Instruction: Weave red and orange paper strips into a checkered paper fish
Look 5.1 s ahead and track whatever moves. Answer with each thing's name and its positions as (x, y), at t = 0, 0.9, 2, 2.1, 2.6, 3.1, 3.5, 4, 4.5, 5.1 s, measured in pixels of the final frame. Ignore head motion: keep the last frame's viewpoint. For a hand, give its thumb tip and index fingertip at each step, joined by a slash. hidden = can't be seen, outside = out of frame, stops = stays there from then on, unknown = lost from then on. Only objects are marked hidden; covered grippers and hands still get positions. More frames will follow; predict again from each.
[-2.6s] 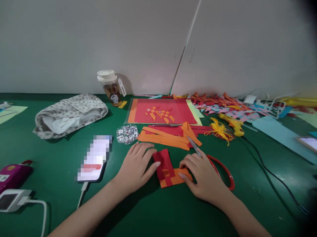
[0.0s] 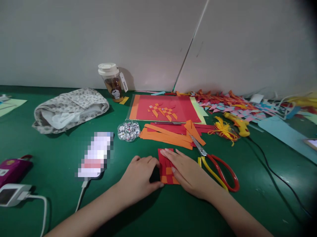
red and orange woven paper piece: (167, 171) (172, 172) (171, 171) (171, 170) (172, 170) (174, 171) (172, 169) stops
folded orange paper strip: (194, 131) (194, 131) (194, 131) (194, 131) (194, 131) (193, 129) (191, 123) (178, 156) (164, 152) (159, 145)
left hand: (162, 185)/(159, 170) (172, 187)/(175, 159) (171, 186)/(175, 159) (171, 185)/(174, 159) (171, 185)/(174, 159) (172, 189)/(177, 161) (171, 186)/(175, 161) (162, 161)/(163, 149) (154, 149)/(152, 155) (149, 145)/(149, 147)
right hand: (174, 168)/(160, 152) (175, 186)/(180, 167) (176, 177)/(178, 167) (176, 173)/(176, 164) (178, 145)/(173, 142) (196, 130)/(199, 128) (192, 114)/(193, 117) (175, 145)/(171, 146) (171, 153)/(170, 151) (175, 148)/(174, 146)

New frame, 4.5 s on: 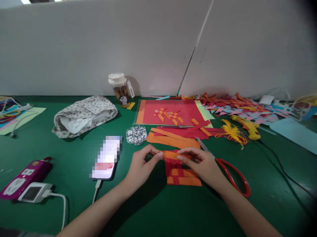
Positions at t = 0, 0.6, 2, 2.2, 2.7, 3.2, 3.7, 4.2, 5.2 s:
folded orange paper strip: (171, 155) (166, 149) (150, 149) (150, 149) (150, 149) (150, 149) (155, 142) (163, 157) (177, 165)
left hand: (162, 153)/(160, 159) (156, 149)/(156, 151) (168, 168)/(167, 167) (169, 168)/(168, 166) (169, 173)/(176, 172) (167, 175)/(176, 173) (158, 155)/(157, 152) (157, 153)/(157, 151) (160, 162)/(159, 162)
right hand: (179, 157)/(177, 155) (182, 152)/(181, 150) (175, 154)/(175, 156) (180, 172)/(176, 171) unknown

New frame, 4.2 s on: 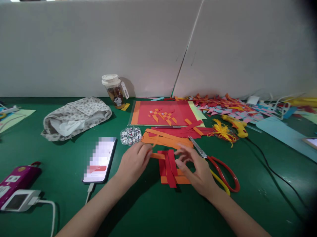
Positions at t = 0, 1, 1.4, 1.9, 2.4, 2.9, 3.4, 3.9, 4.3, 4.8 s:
red and orange woven paper piece: (170, 172) (170, 172) (170, 172) (170, 172) (172, 175) (170, 174) (170, 174) (171, 169) (178, 163) (173, 165)
folded orange paper strip: (158, 156) (170, 164) (170, 165) (171, 166) (174, 166) (171, 167) (174, 166) (166, 167) (158, 178) (157, 158)
left hand: (151, 152)/(151, 151) (154, 162)/(154, 162) (155, 164)/(153, 165) (155, 164)/(153, 166) (160, 171)/(165, 169) (161, 176)/(165, 176) (166, 187)/(162, 179) (163, 178)/(162, 177) (159, 165)/(161, 150) (157, 163)/(160, 151)
right hand: (178, 163)/(176, 147) (184, 163)/(188, 167) (183, 164)/(189, 168) (184, 162)/(191, 167) (185, 164)/(185, 161) (174, 166)/(181, 168) (183, 181)/(176, 181) (174, 189)/(164, 162) (183, 164)/(176, 158) (175, 161)/(176, 152)

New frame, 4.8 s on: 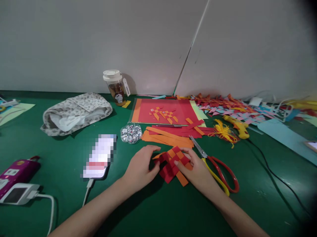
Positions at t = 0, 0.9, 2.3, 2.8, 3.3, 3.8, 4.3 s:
folded orange paper strip: (157, 157) (157, 142) stops
left hand: (157, 161)/(161, 150) (165, 170)/(167, 156) (160, 165)/(161, 161) (162, 157)/(162, 158) (161, 165)/(172, 158) (162, 170)/(175, 159) (163, 170)/(174, 156)
right hand: (175, 160)/(177, 151) (187, 155)/(187, 147) (174, 164)/(172, 167) (173, 164)/(172, 167) (175, 165)/(174, 169) (173, 168)/(173, 167) (168, 169)/(174, 172)

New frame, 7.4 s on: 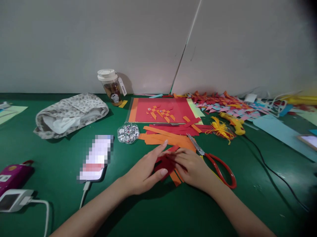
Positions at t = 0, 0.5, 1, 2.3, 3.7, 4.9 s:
red and orange woven paper piece: (170, 165) (175, 165) (174, 165) (169, 168) (167, 179) (172, 163)
folded orange paper strip: (165, 153) (169, 165) (168, 164) hidden (159, 188) (158, 162)
left hand: (167, 170)/(168, 144) (167, 172)/(171, 159) (165, 172)/(170, 165) (162, 167)/(160, 160) (161, 161)/(160, 158) (159, 162)/(164, 163)
right hand: (176, 162)/(166, 158) (181, 155)/(177, 148) (182, 158)/(171, 152) (172, 169)/(164, 155) (168, 165)/(166, 161) (171, 170)/(173, 145)

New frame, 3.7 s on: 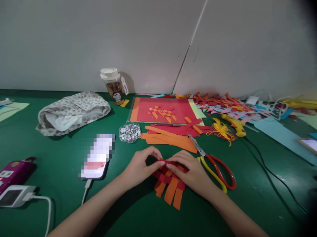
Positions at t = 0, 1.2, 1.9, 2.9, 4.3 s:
red and orange woven paper piece: (168, 179) (173, 163) (175, 167) (179, 171) (167, 164)
folded orange paper strip: (159, 188) (159, 161) (162, 161) (161, 170) (153, 163)
left hand: (163, 161)/(161, 158) (160, 162)/(165, 162) (167, 163)/(165, 166) (168, 171)/(164, 175) (165, 168)/(167, 164)
right hand: (169, 165)/(167, 161) (172, 170)/(175, 145) (175, 163)/(177, 148) (178, 160)/(182, 149) (173, 162)/(176, 145)

